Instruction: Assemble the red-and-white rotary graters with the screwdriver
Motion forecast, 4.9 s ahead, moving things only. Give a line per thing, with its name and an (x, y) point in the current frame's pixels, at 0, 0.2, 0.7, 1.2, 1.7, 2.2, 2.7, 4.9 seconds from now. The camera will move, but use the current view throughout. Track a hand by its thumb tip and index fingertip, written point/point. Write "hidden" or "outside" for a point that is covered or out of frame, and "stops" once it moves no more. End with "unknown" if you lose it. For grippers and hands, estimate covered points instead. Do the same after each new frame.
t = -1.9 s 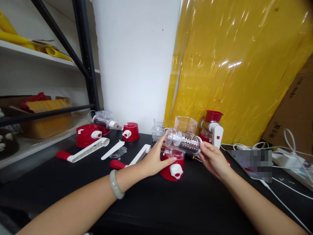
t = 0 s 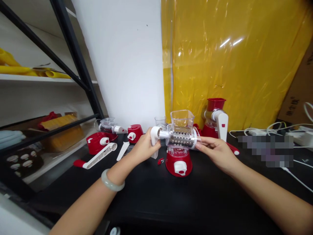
white crank handle with red grip: (155, 140) (156, 141) (158, 138) (161, 134) (163, 135) (158, 150) (164, 113) (156, 146)
left hand: (159, 142)/(159, 133) (159, 143)/(158, 134) (160, 143)/(159, 128) (164, 134)/(167, 125) (168, 135)/(168, 125) (153, 168)/(151, 159) (155, 101)/(154, 100) (151, 159)/(144, 156)
right hand: (196, 146)/(191, 139) (196, 148)/(192, 141) (195, 148)/(189, 141) (195, 144)/(193, 144) (196, 144)/(195, 143) (199, 142)/(200, 139) (199, 145)/(202, 151) unknown

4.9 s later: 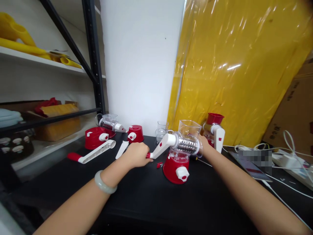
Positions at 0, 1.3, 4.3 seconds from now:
white crank handle with red grip: (159, 149) (158, 149) (159, 160)
red food pusher: hidden (189, 122) (187, 129)
left hand: (152, 160)/(144, 157) (152, 159)/(147, 158) (184, 147)/(179, 126)

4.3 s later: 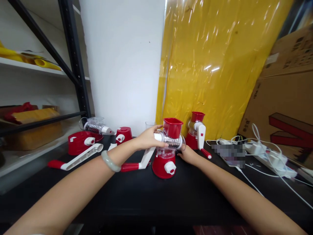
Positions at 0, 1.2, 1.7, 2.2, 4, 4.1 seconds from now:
rotary grater body with red base and steel drum: (166, 152) (179, 137) (181, 137) hidden (179, 137) (179, 136)
white crank handle with red grip: (146, 159) (180, 144) (185, 144) hidden (180, 140) (179, 140)
red food pusher: (173, 128) (179, 116) (183, 117) hidden (180, 114) (180, 114)
left hand: (168, 145)/(164, 126) (187, 125)/(176, 124) (186, 125)/(179, 127) (173, 141)/(172, 137) (177, 136)/(175, 132) (179, 135)/(176, 131)
right hand: (175, 153)/(174, 148) (187, 144)/(190, 139) unknown

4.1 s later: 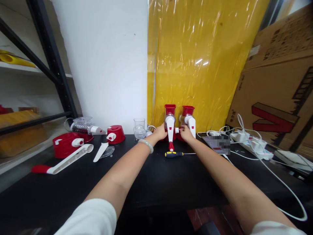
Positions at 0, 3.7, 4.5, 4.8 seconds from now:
rotary grater body with red base and steel drum: (170, 131) (164, 127) stops
left hand: (170, 131)/(168, 127) (134, 128)/(134, 125) (87, 129)/(82, 115) (108, 122)/(103, 115)
right hand: (178, 127)/(180, 126) (181, 138)/(184, 132) (178, 181)/(170, 170) (179, 175)/(174, 171)

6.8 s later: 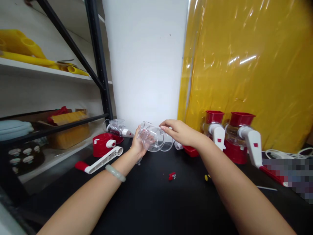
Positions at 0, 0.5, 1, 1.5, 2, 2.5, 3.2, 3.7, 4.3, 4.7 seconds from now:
empty clear plastic grater housing: (154, 137) (157, 132) (167, 145) (168, 149) (168, 151) stops
small clear plastic mounting plate: (137, 160) (137, 160) (137, 160) (141, 157) (147, 140) (149, 135) (157, 132) (162, 130) (157, 126) (159, 130)
flat white plastic wrench: (129, 160) (129, 160) (129, 160) (133, 164) (145, 149) (144, 175) stops
left hand: (140, 125)/(149, 131) (148, 128)/(155, 133) (144, 160)/(145, 149) (144, 164)/(148, 152) (153, 135)/(153, 136) (151, 127)/(153, 126) (158, 134)/(150, 118) (158, 133)/(159, 130) (155, 129)/(155, 129) (156, 134)/(157, 128)
right hand: (160, 129)/(158, 129) (160, 143)/(153, 121) (166, 143)/(161, 124) (166, 147)/(160, 131) (165, 147)/(159, 133) (165, 149)/(158, 133) (162, 136)/(161, 132) (162, 131)/(165, 129) (166, 132)/(157, 117) (164, 143)/(155, 121)

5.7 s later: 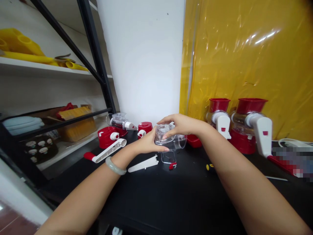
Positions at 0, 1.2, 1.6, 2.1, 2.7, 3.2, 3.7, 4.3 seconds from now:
left hand: (167, 151)/(166, 126) (168, 151)/(165, 126) (167, 151)/(166, 130) (152, 119)/(147, 105) (169, 160)/(172, 161) (172, 167)/(174, 169) (173, 167)/(174, 169) (174, 168)/(176, 163)
right hand: (163, 139)/(157, 126) (167, 146)/(157, 123) (165, 145)/(161, 134) (185, 167)/(185, 169) (182, 169)/(180, 167) (185, 163)/(185, 165) (184, 163)/(183, 164) (181, 165)/(183, 167)

